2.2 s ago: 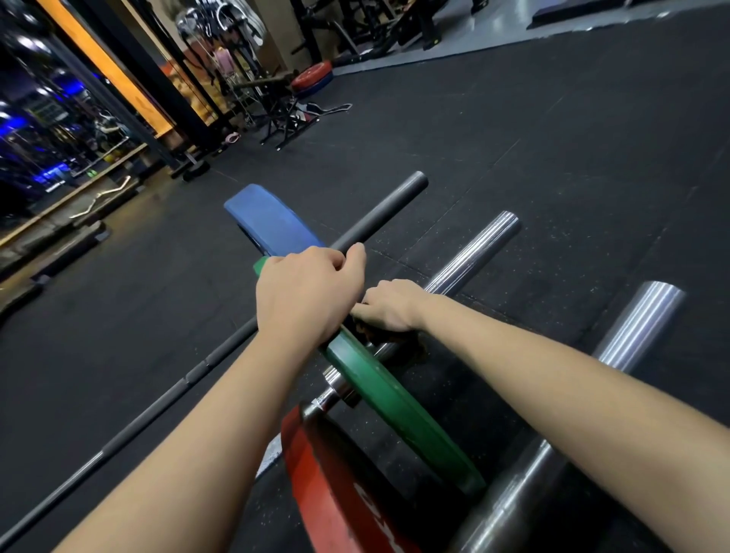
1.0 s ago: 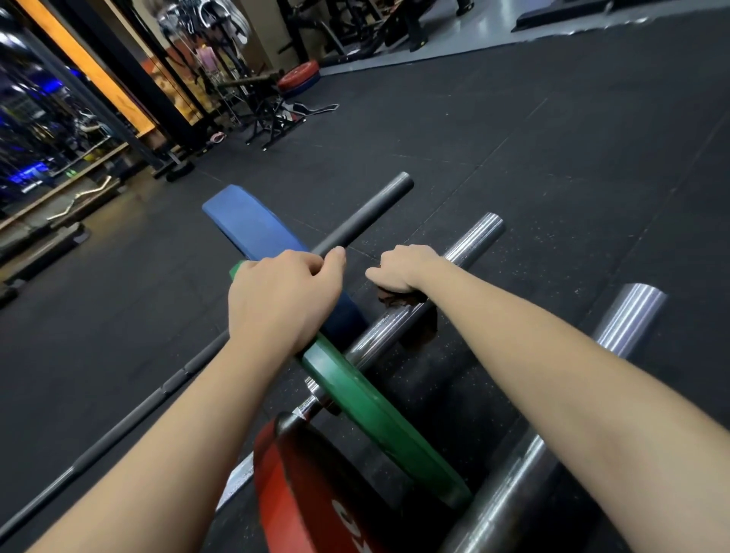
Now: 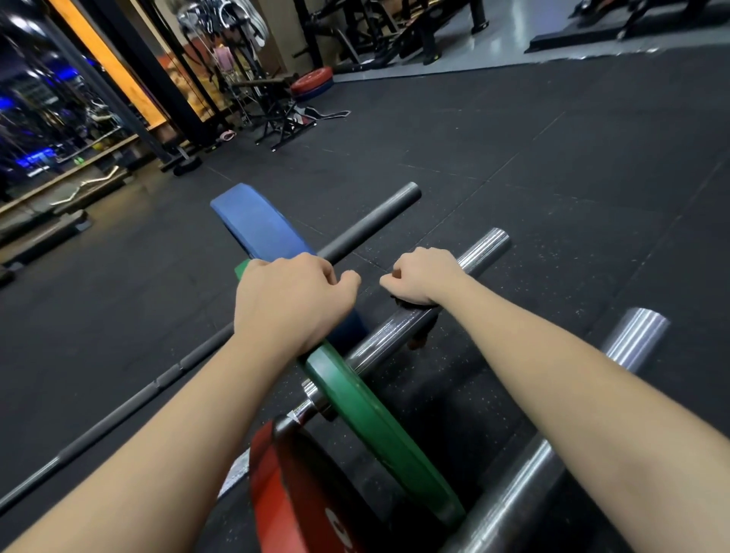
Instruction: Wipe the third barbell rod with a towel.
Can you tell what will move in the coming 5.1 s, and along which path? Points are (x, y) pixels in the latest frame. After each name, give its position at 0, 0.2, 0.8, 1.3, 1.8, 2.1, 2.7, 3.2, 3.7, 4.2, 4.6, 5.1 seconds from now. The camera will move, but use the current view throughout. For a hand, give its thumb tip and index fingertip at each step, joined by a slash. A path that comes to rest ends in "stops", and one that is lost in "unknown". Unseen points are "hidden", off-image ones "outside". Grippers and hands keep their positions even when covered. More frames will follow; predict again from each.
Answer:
brown towel: (415, 306) (450, 285) (495, 265) (486, 277) (448, 307) (479, 275) (450, 302) (439, 310) (450, 304) (405, 359) (411, 354) (409, 383)
left hand: (345, 260)/(318, 304) (344, 260)/(318, 301) (334, 257)/(318, 291) (337, 262)/(319, 298) (328, 260)/(314, 288) (332, 264)/(319, 295) (325, 262)/(314, 289) (323, 264)/(313, 290) (324, 266)/(313, 292) (321, 263)/(309, 287) (324, 263)/(312, 290) (329, 264)/(317, 294)
right hand: (387, 276)/(407, 284) (432, 243)/(448, 257) (532, 231)/(509, 243) (523, 232)/(498, 251) (483, 251)/(464, 284) (512, 228)/(485, 256) (483, 251)/(466, 278) (474, 264)/(447, 292) (469, 260)/(450, 281) (403, 325)/(389, 354) (401, 296)/(394, 330) (370, 387)/(381, 391)

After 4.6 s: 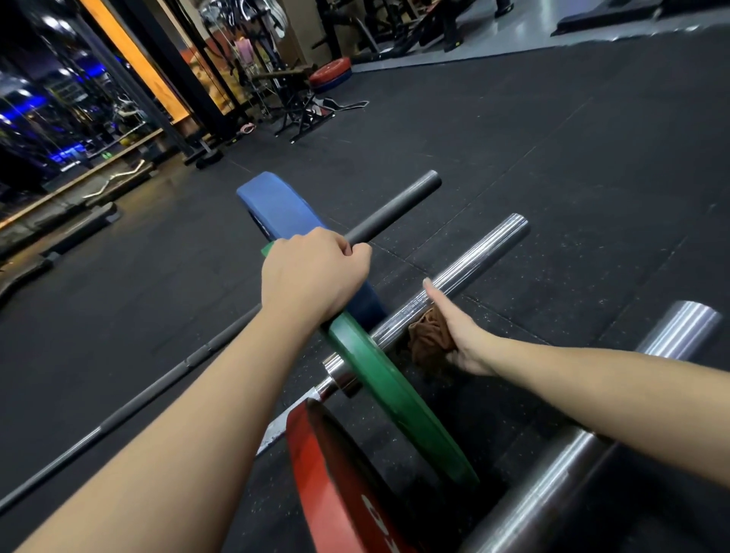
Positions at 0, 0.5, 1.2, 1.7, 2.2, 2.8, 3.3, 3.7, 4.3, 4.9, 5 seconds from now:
brown towel: (430, 339) (429, 367) (387, 251) outside (34, 454) (149, 381) (212, 311) (252, 282) (257, 290) (253, 303) (245, 306)
left hand: (349, 246)/(336, 273) (353, 247)/(340, 277) (271, 255)/(287, 269) outside outside/(30, 413) (9, 412)/(57, 424) (134, 380)/(135, 359) (178, 370)/(185, 365) (178, 371)/(183, 367) (173, 370)/(183, 360) (174, 371)/(184, 361)
right hand: (421, 281)/(414, 316) (390, 369)/(400, 374) (335, 211)/(356, 216) outside/(11, 364) outside/(37, 392) (118, 379)/(158, 352) (201, 322)/(225, 298) (251, 300)/(255, 274) (252, 303)/(265, 291) (245, 305)/(256, 290) (237, 309)/(248, 297)

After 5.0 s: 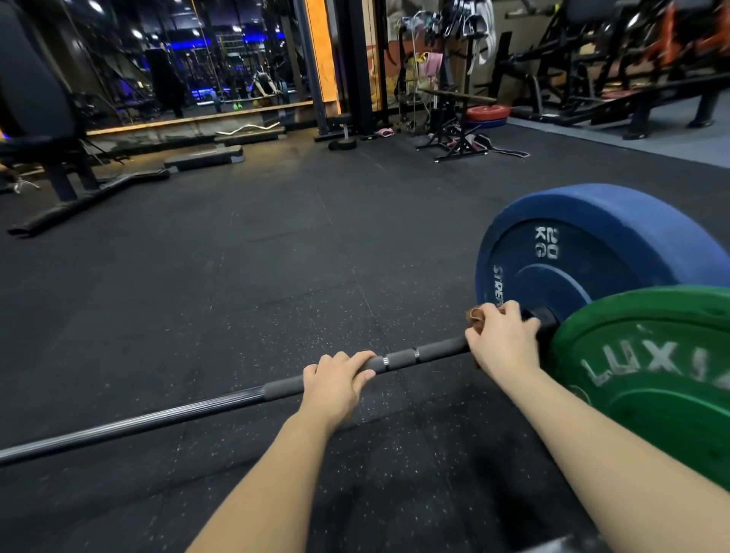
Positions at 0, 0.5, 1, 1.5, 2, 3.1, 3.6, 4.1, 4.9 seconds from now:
brown towel: (478, 326) (474, 330) (413, 348) (446, 333) (479, 321) (420, 342) (357, 370) (373, 373) (382, 353)
left hand: (369, 363)/(373, 353) (369, 361)/(375, 352) (368, 362)/(372, 351) (368, 363)/(371, 352) (367, 362)/(372, 353) (297, 385)/(287, 373) (288, 387)/(283, 381) (282, 388)/(282, 381) (266, 398)/(275, 381)
right hand: (471, 325)/(482, 315) (468, 329)/(477, 314) (410, 346)/(414, 332) (441, 335)/(453, 321) (474, 324)/(486, 312) (411, 333)/(424, 325) (349, 359)/(356, 351) (372, 369)/(372, 365) (388, 365)/(387, 351)

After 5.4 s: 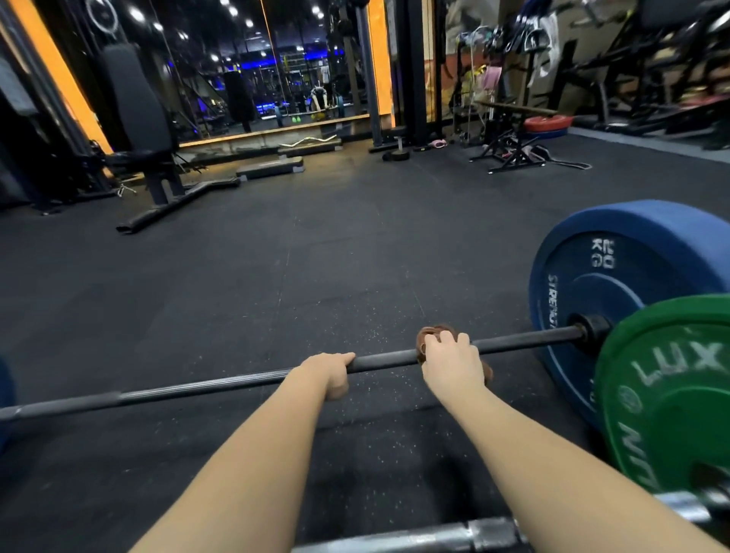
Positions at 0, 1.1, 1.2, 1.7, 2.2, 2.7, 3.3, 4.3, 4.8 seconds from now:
brown towel: (431, 342) (404, 346) (391, 362) (411, 350) (416, 345) (370, 361) (338, 366) (377, 360) (377, 362)
left hand: (333, 376)/(354, 350) (345, 365)/(345, 363) (346, 366)/(346, 362) (338, 368)/(346, 361) (336, 374)/(348, 362) (312, 382)/(318, 358) (277, 377)/(279, 375) (274, 375)/(273, 377) (280, 374)/(287, 361)
right hand: (430, 357)/(431, 339) (397, 355)/(407, 342) (388, 368)/(392, 348) (406, 364)/(414, 348) (408, 348)/(421, 337) (363, 353)/(376, 341) (333, 364)/(341, 350) (369, 361)/(383, 344) (371, 359)/(383, 342)

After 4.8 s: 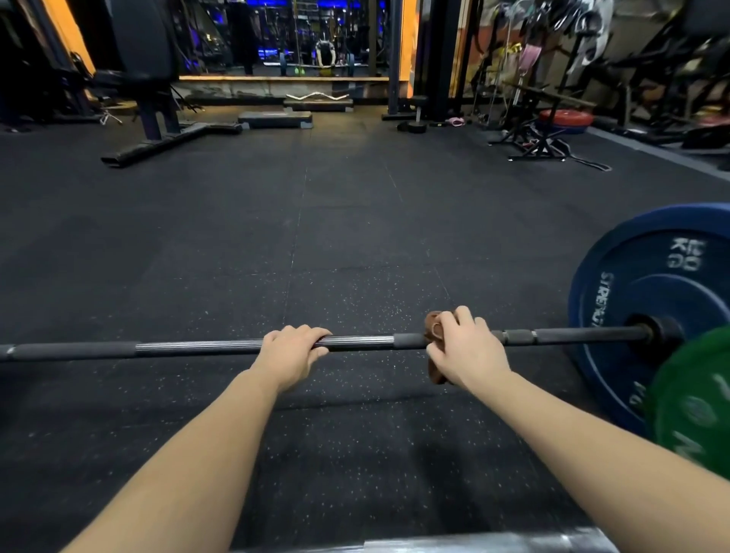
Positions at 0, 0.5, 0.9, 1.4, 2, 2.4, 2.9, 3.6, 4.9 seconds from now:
brown towel: (436, 342) (421, 337) (412, 340) (350, 345) (369, 345) (347, 352) (349, 351) (276, 352) (271, 354)
left hand: (323, 343)/(328, 329) (323, 353)/(326, 337) (323, 342)/(325, 336) (319, 345)/(325, 323) (310, 348)/(301, 331) (305, 364)/(300, 323) (288, 374)/(297, 321) (241, 372)/(249, 325) (212, 351)/(227, 346)
right hand: (431, 338)/(442, 321) (415, 327)/(432, 317) (404, 317)/(423, 313) (343, 326)/(359, 318) (360, 332)/(377, 322) (322, 351)/(352, 323) (343, 350)/(357, 329) (270, 346)/(288, 331) (277, 348)/(277, 333)

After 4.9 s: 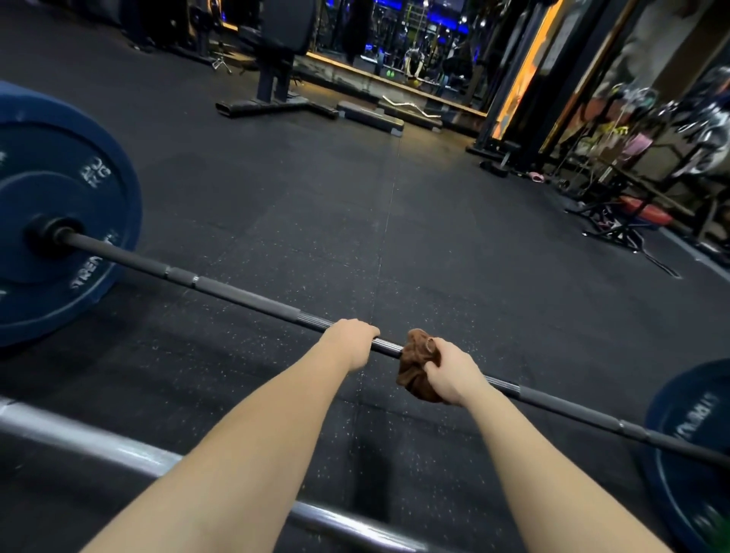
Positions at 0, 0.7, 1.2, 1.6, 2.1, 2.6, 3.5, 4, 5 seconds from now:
brown towel: (419, 365) (414, 364) (397, 353) (398, 359) (346, 332) (368, 338) (349, 331) (305, 305) (289, 295)
left hand: (358, 341)/(367, 340) (361, 343)/(368, 340) (393, 363)/(396, 300) (389, 353)/(389, 329) (332, 320)/(334, 298) (355, 329)/(354, 319) (362, 343)/(347, 326) (298, 302)/(285, 304) (282, 289)/(272, 294)
right hand: (432, 363)/(423, 347) (424, 352)/(415, 346) (394, 338)/(396, 335) (433, 337)/(424, 336) (409, 350)/(427, 357) (411, 352)/(427, 356) (412, 355)/(428, 359) (412, 354)/(431, 357) (406, 347)/(425, 359)

